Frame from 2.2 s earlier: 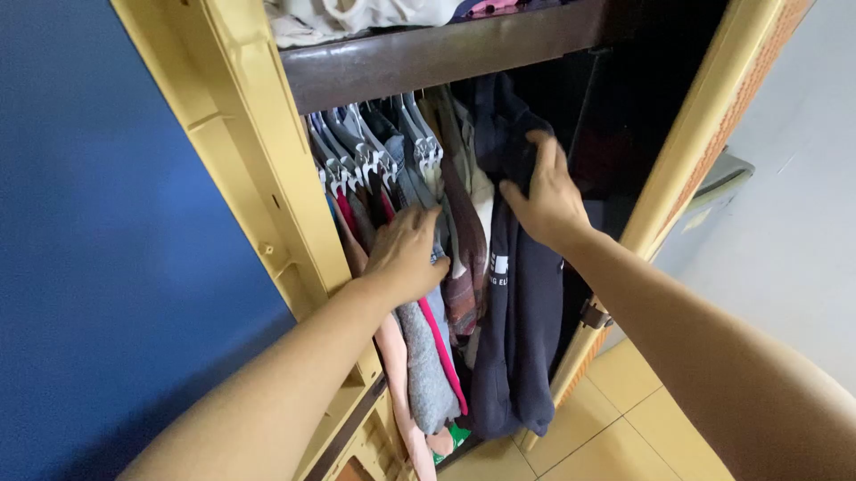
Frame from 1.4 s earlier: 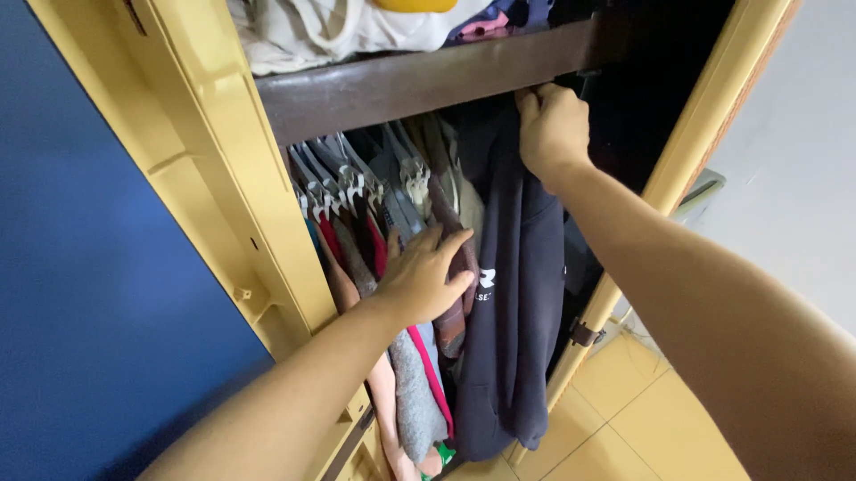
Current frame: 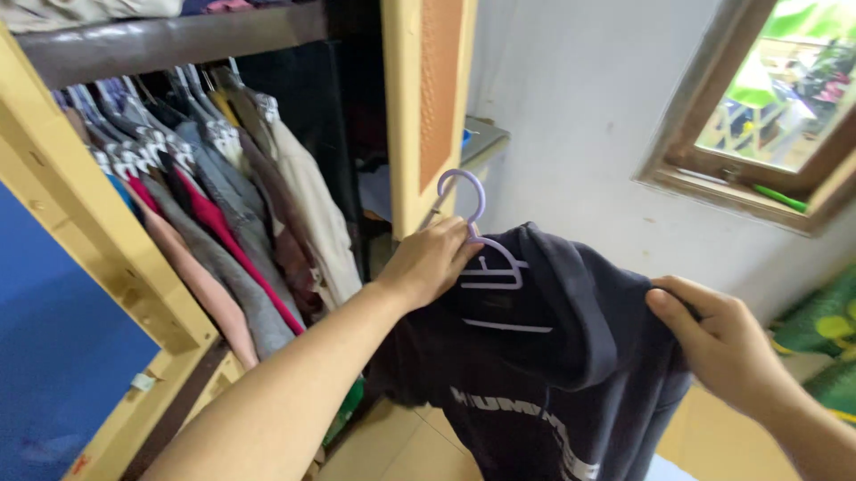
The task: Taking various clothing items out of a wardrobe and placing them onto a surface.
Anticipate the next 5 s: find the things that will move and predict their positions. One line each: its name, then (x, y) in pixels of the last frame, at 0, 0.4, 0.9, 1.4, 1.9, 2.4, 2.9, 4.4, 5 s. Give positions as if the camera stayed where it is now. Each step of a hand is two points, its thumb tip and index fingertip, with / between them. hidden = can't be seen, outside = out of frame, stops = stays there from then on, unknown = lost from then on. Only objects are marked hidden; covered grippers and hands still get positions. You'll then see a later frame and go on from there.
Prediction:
dark printed hoodie on purple hanger: (542, 374) outside outside outside outside outside outside hidden hidden
left hand: (481, 245)/(469, 241) (723, 379)/(705, 350) outside outside outside outside outside (404, 386)/(404, 365) (306, 263)/(298, 228)
right hand: (652, 300)/(643, 301) outside/(828, 450) outside unknown

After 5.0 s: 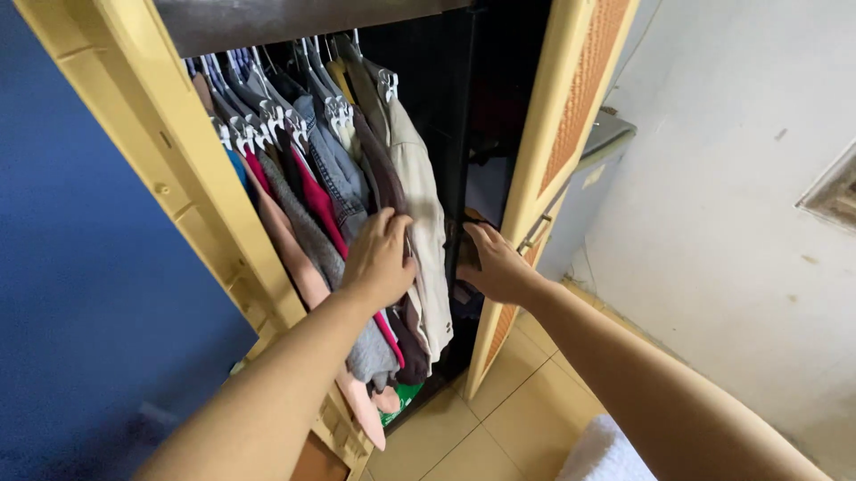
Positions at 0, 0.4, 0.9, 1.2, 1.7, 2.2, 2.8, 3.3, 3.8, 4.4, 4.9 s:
beige jacket on white hanger: (423, 227) (430, 229) (435, 234) (439, 215) (439, 231) (441, 207) (515, 289) (623, 398) outside outside outside
left hand: (409, 257)/(406, 218) (414, 208)/(405, 167) (417, 188)/(382, 140) (413, 187)/(379, 142) (415, 191)/(381, 145) (419, 186)/(385, 139) (459, 184)/(453, 121) (601, 242)/(630, 219) outside outside outside
right hand: (459, 273)/(467, 222) (415, 171)/(435, 138) (399, 132)/(408, 117) (413, 101)/(412, 102) (385, 105)/(396, 109) (409, 68)/(424, 79) (609, 216)/(594, 212) outside outside unknown

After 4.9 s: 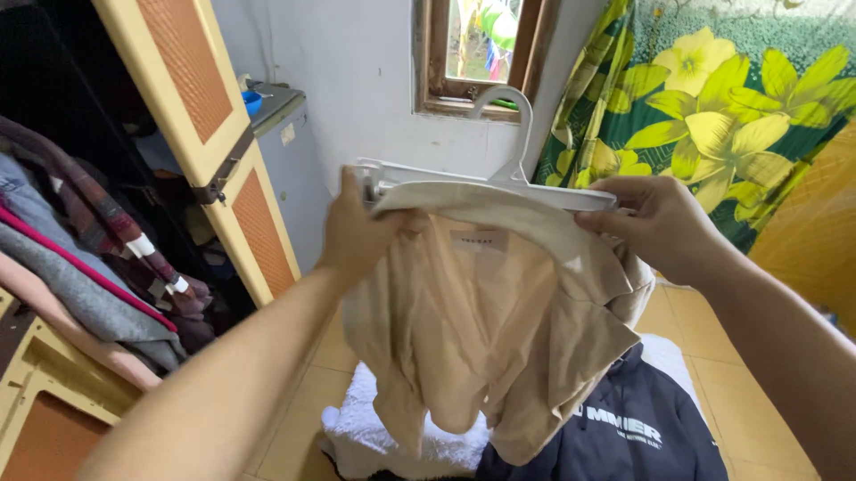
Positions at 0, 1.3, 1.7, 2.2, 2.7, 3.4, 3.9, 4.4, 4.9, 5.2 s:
beige jacket on white hanger: (481, 314) (442, 340) (440, 389) stops
maroon striped sweater on wooden hanger: (127, 240) (127, 240) (127, 240) (127, 240) (127, 240) (151, 227) (134, 203) (197, 236) (303, 277) (394, 304)
left hand: (411, 209)/(358, 168) (437, 270)/(423, 246) (396, 298)/(392, 279) (244, 271)/(244, 255) (97, 205)/(72, 176) (83, 183)/(78, 157) (57, 159)/(13, 125) (112, 156)/(58, 104) (242, 170)/(221, 139) (371, 191)/(358, 160)
right hand: (585, 220)/(581, 205) (505, 301)/(508, 275) (478, 324)/(487, 289) (345, 290)/(350, 251) (169, 225)/(173, 184) (47, 139)/(61, 136) (92, 121)/(104, 114) (186, 164)/(203, 155) (324, 213)/(343, 207) (434, 255)/(446, 242)

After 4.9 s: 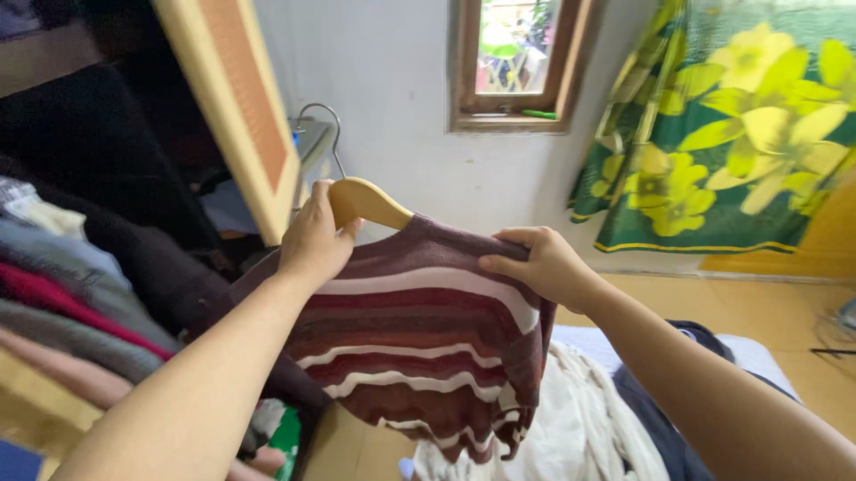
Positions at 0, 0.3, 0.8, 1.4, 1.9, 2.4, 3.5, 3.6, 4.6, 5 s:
maroon striped sweater on wooden hanger: (408, 327) (568, 352) (777, 401) (763, 382) (781, 393) (777, 342) (850, 372) outside outside outside
left hand: (359, 218)/(331, 185) (518, 228)/(503, 195) (722, 260)/(662, 257) (774, 332)/(809, 307) (695, 286)/(698, 268) (638, 264)/(623, 254) (731, 277)/(692, 272) (740, 280)/(701, 277) (808, 466)/(771, 438) outside
right hand: (482, 262)/(489, 250) (625, 299)/(617, 278) (838, 343)/(822, 314) outside outside outside outside outside outside outside

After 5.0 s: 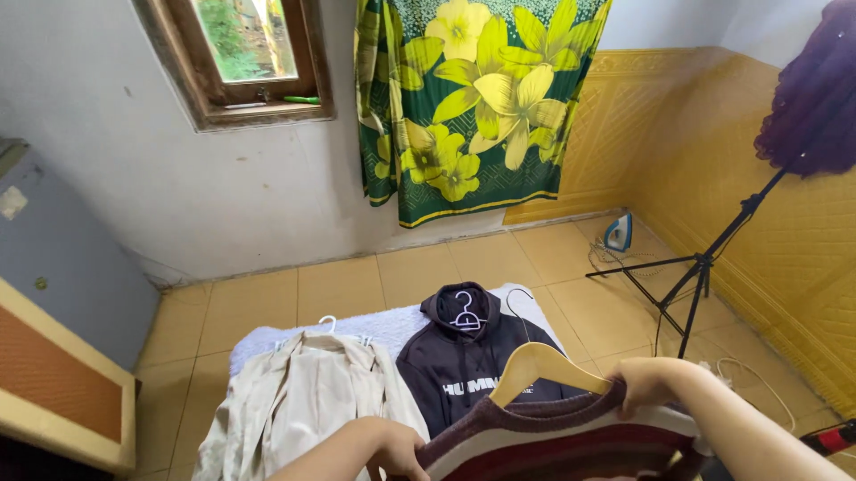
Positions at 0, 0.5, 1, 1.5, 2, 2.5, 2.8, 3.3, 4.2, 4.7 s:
maroon striped sweater on wooden hanger: (555, 448) (508, 403) (499, 379) (513, 364) (506, 361) (512, 363) (507, 355) (510, 352) (507, 345) (498, 339)
left hand: outside/(424, 470) (405, 398)/(405, 385) (457, 268)/(446, 273) (493, 260)/(485, 272) (494, 246)/(490, 254) (477, 220)/(470, 233) (485, 212)/(472, 230) (487, 200)/(483, 219) (490, 196)/(502, 214) (490, 278)/(485, 270)
right hand: (626, 422)/(609, 406) (574, 359)/(557, 341) (549, 335)/(532, 320) (568, 326)/(549, 318) (543, 308)/(552, 307) (524, 306)/(537, 305) (511, 304)/(531, 306) (526, 296)/(552, 301) (535, 290)/(559, 295) (552, 275)/(570, 279)

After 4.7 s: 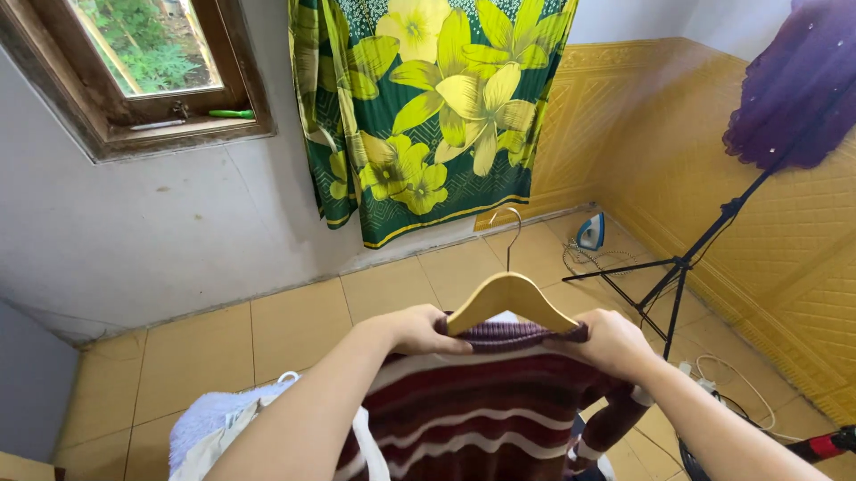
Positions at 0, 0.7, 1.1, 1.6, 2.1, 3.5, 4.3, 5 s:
maroon striped sweater on wooden hanger: (481, 408) (604, 459) (527, 460) (488, 441) outside stops
dark collared jacket on wooden hanger: hidden hidden hidden hidden outside outside outside (163, 479)
left hand: (471, 358)/(462, 337) (513, 405)/(490, 410) (455, 441)/(450, 419) (444, 412)/(433, 384) outside unknown
right hand: (546, 345)/(566, 344) (656, 403)/(637, 407) (562, 417)/(547, 396) (526, 393)/(522, 365) (488, 409)/(479, 400) outside outside outside

